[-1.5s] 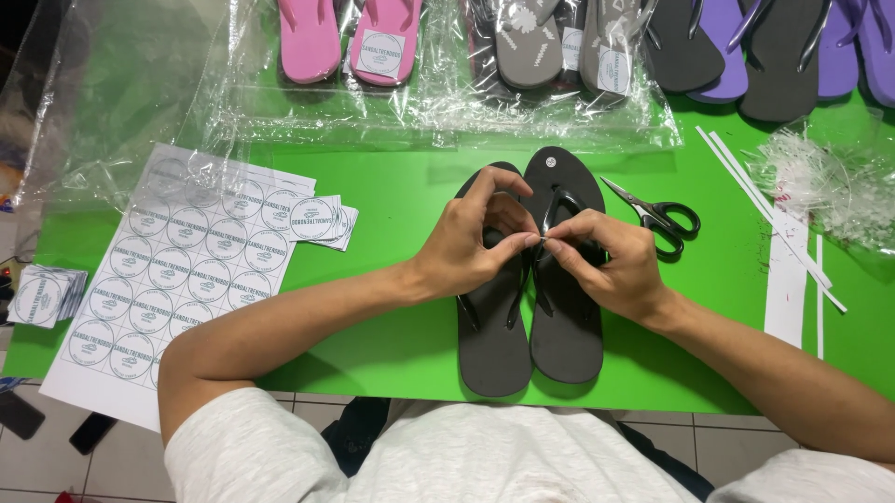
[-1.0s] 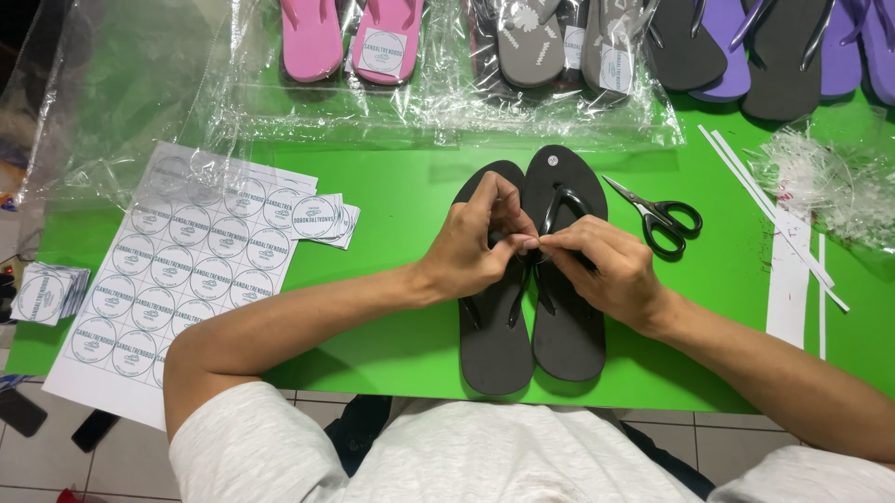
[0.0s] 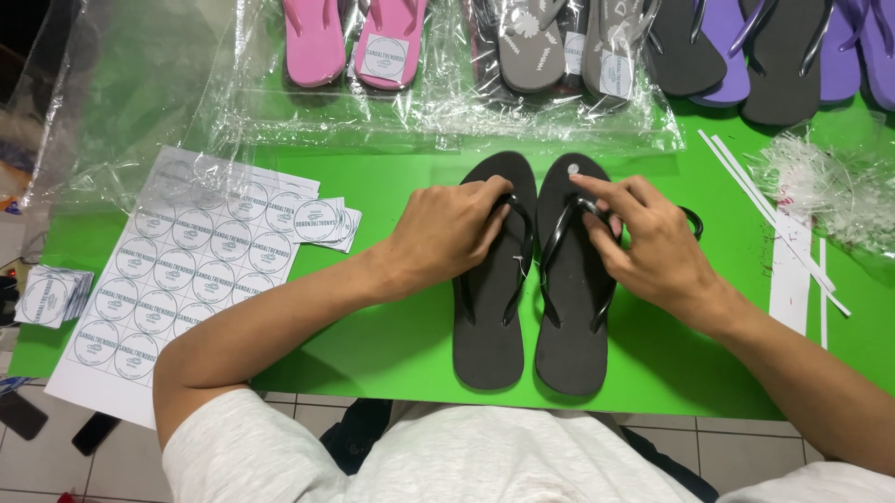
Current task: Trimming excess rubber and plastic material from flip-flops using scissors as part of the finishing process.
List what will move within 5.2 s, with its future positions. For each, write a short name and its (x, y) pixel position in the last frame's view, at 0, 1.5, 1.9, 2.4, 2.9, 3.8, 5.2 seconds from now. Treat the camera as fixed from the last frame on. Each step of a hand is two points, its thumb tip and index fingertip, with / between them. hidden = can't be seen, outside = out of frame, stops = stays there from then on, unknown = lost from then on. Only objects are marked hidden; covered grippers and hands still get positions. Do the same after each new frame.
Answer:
black flip-flop: (492, 277) (469, 282) (470, 279) (470, 279) (470, 279) (470, 279) (544, 280)
black flip-flop with size sticker: (573, 277) (568, 278) (570, 278) (570, 278) (570, 278) (570, 278) (581, 232)
clear plastic bag: (137, 95) (137, 95) (137, 95) (136, 92) (147, 73) (554, 78) (578, 65)
left hand: (501, 209)/(504, 190) (506, 216)/(514, 199) (427, 111)/(422, 87) (191, 62)/(185, 61) (154, 19)/outside (483, 169)/(492, 152) (464, 173)/(515, 141)
right hand: (591, 216)/(577, 180) (581, 222)/(567, 193) (591, 225)/(595, 172) (591, 225)/(587, 178) (610, 212)/(616, 157) (578, 183)/(571, 175) (593, 263)/(570, 242)

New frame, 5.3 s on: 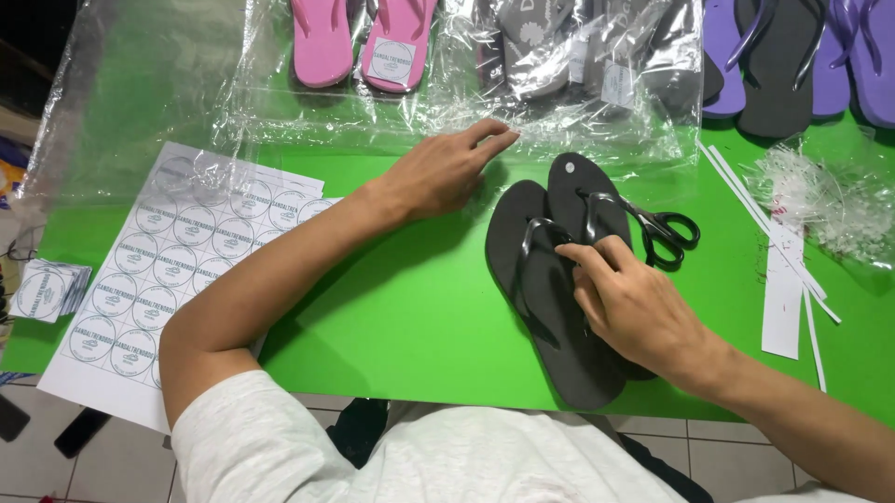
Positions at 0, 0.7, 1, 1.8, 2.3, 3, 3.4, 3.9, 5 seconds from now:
black flip-flop: (551, 293) (553, 243) (545, 194) (523, 171) (519, 102) (498, 112) (513, 61) (521, 37) (510, 34)
black flip-flop with size sticker: (598, 238) (611, 184) (596, 137) (572, 113) (590, 68) (565, 73) (587, 35) (593, 30) (575, 23)
clear plastic bag: (580, 73) (588, 73) (576, 73) (557, 69) (575, 73) (568, 68) (588, 78) (584, 70) (558, 67)
left hand: (472, 175)/(514, 134) (463, 173)/(555, 137) (477, 157)/(570, 138) (507, 119)/(422, 8) (534, 155)/(457, 41) (650, 93)/(642, 111) (619, 153)/(641, 140) (570, 244)/(549, 194) (576, 210)/(545, 180)
right hand: (585, 272)/(566, 248) (600, 216)/(573, 162) (587, 159)/(572, 93) (553, 144)/(544, 87) (562, 89)/(561, 15) (557, 89)/(547, 70) (561, 48)/outside (566, 7)/outside (531, 7)/(548, 4)

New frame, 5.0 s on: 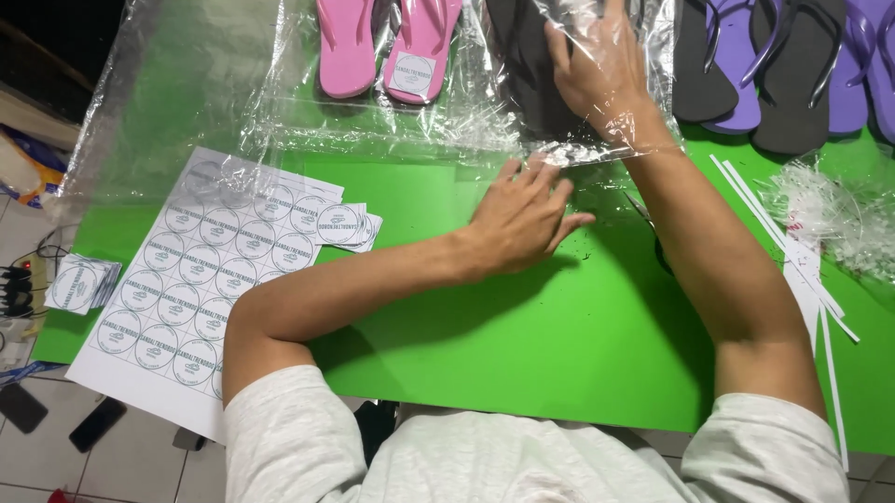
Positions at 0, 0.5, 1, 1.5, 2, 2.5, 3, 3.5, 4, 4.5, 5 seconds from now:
black flip-flop with size sticker: (594, 39) (601, 35) (606, 39) (601, 56) stops
clear plastic bag: (576, 81) (575, 81) (573, 86) (559, 103) (559, 103) (559, 103) (559, 103) (564, 100) (564, 98) (557, 98) (552, 106)
square white logo label: (340, 224) (340, 224) (340, 224) (340, 224) (347, 221) (395, 210) (526, 244) (562, 187) (605, 89) (601, 107) (601, 107)
black-handled scissors: (654, 235) (654, 235) (654, 235) (654, 235) (654, 235) (654, 235) (654, 235) (654, 235) (654, 235) (654, 235) (688, 235)
left hand: (591, 221)/(560, 190) (539, 121)/(551, 78) (508, 119)/(542, 76) (443, 260)/(460, 253) (332, 243)/(333, 242) (375, 227)/(369, 234) (504, 255)/(499, 262) (502, 178)/(518, 156) (478, 179)/(515, 167) (467, 167)/(482, 157) (429, 226)/(462, 165)
right hand: (551, 23)/(568, 20) (571, 114)/(596, 30) (563, 97)/(595, 34) (567, 212)/(552, 177) (569, 234)/(553, 223) (571, 232)/(562, 227) (545, 241)/(538, 243) (575, 203)/(564, 207) (562, 156)/(572, 108) (559, 194)/(570, 165) (681, 255)/(695, 218)

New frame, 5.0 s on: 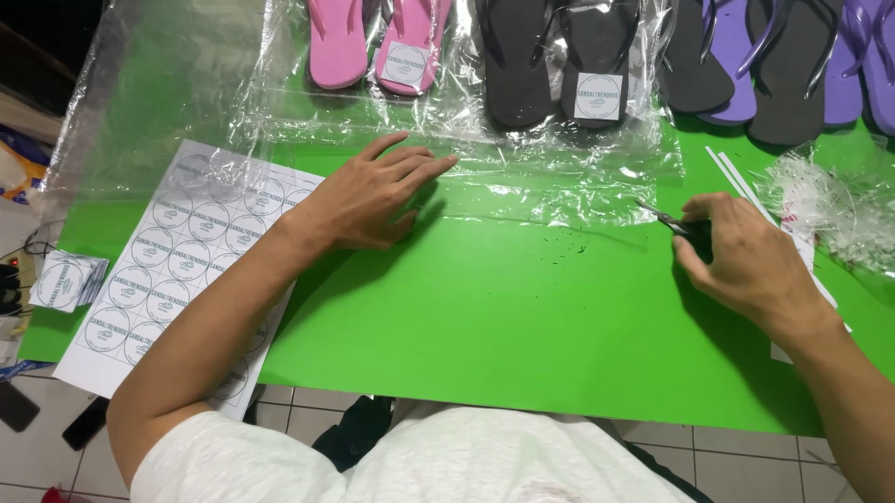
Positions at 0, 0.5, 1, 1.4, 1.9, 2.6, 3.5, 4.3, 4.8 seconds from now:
black flip-flop: (516, 46) (516, 46) (516, 46) (516, 46) (516, 46) (516, 46) (472, 31) (329, 26) (333, 44)
black flip-flop with size sticker: (597, 46) (597, 46) (597, 46) (597, 46) (597, 46) (597, 46) (557, 32) (404, 27) (406, 46)
clear plastic bag: (548, 98) (542, 92) (548, 87) (551, 87) (550, 89) (547, 85) (499, 62) (351, 51) (348, 70)
square white logo label: (597, 96) (597, 96) (597, 96) (597, 96) (597, 96) (597, 96) (558, 73) (404, 50) (405, 52)
black-handled scissors: (685, 229) (742, 246) (742, 246) (742, 246) (742, 246) (742, 246) (742, 246) (742, 246) hidden
left hand: (424, 220)/(457, 158) (411, 176)/(424, 176) (437, 165)/(416, 173) (446, 171)/(467, 163) (469, 178)/(472, 148) (429, 138)/(415, 148) (397, 4)/(401, 8) outside/(330, 19) (451, 240)/(414, 170)
right hand: (677, 249)/(692, 212) (631, 200)/(631, 185) (631, 183)/(653, 147) (633, 190)/(610, 180) (575, 191)/(581, 161) (617, 162)/(623, 160) outside (451, 1)/(459, 12) (616, 181)/(611, 158)

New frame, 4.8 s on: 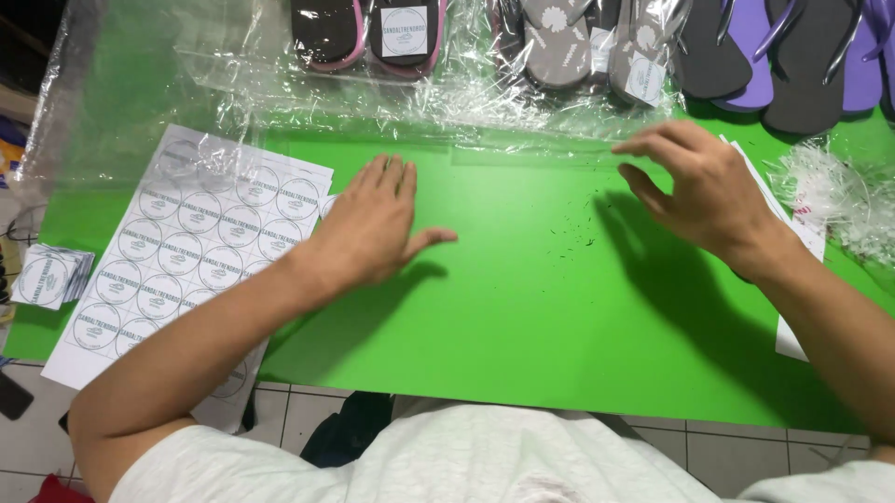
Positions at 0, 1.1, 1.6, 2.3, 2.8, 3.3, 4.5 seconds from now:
black-handled scissors: hidden hidden (734, 237) (733, 236) (784, 224) (715, 206) (511, 110)
left hand: (456, 236)/(416, 163) (588, 266)/(612, 229) (576, 271)/(563, 185) (588, 234)/(570, 161) (724, 282)/(729, 214) (713, 240)/(744, 199) (528, 111)/(546, 111)
right hand: (627, 176)/(623, 151) (671, 227)/(670, 219) (710, 263)/(720, 213) (717, 251)/(721, 226) (769, 210)/(784, 191) (695, 209)/(724, 187) (665, 284)/(716, 223)

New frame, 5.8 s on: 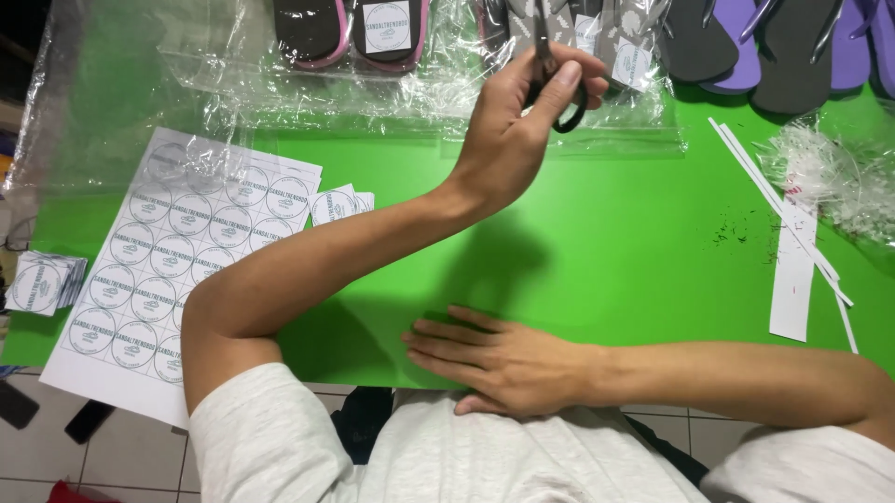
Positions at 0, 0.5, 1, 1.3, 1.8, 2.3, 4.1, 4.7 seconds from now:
black-handled scissors: (550, 67) (475, 68) (501, 111) (494, 148) (506, 170) (517, 207) (708, 297) (708, 297)
purple flip-flop with size sticker: hidden hidden hidden hidden hidden hidden (819, 6) (489, 222)
purple flip-flop: hidden hidden hidden hidden hidden hidden (855, 67) (602, 200)
left hand: (576, 73)/(601, 72) (497, 63)/(526, 67) (516, 108)/(541, 125) (506, 142)/(521, 153) (517, 169)/(527, 172) (529, 211)/(532, 198) (711, 209)/(690, 188) (479, 236)/(448, 158)
right hand: (455, 415)/(412, 357) (591, 271)/(616, 204) (614, 238)/(641, 168) (718, 250)/(759, 185) (726, 280)/(753, 221) (763, 264)/(773, 236) outside (603, 184)/(581, 160)

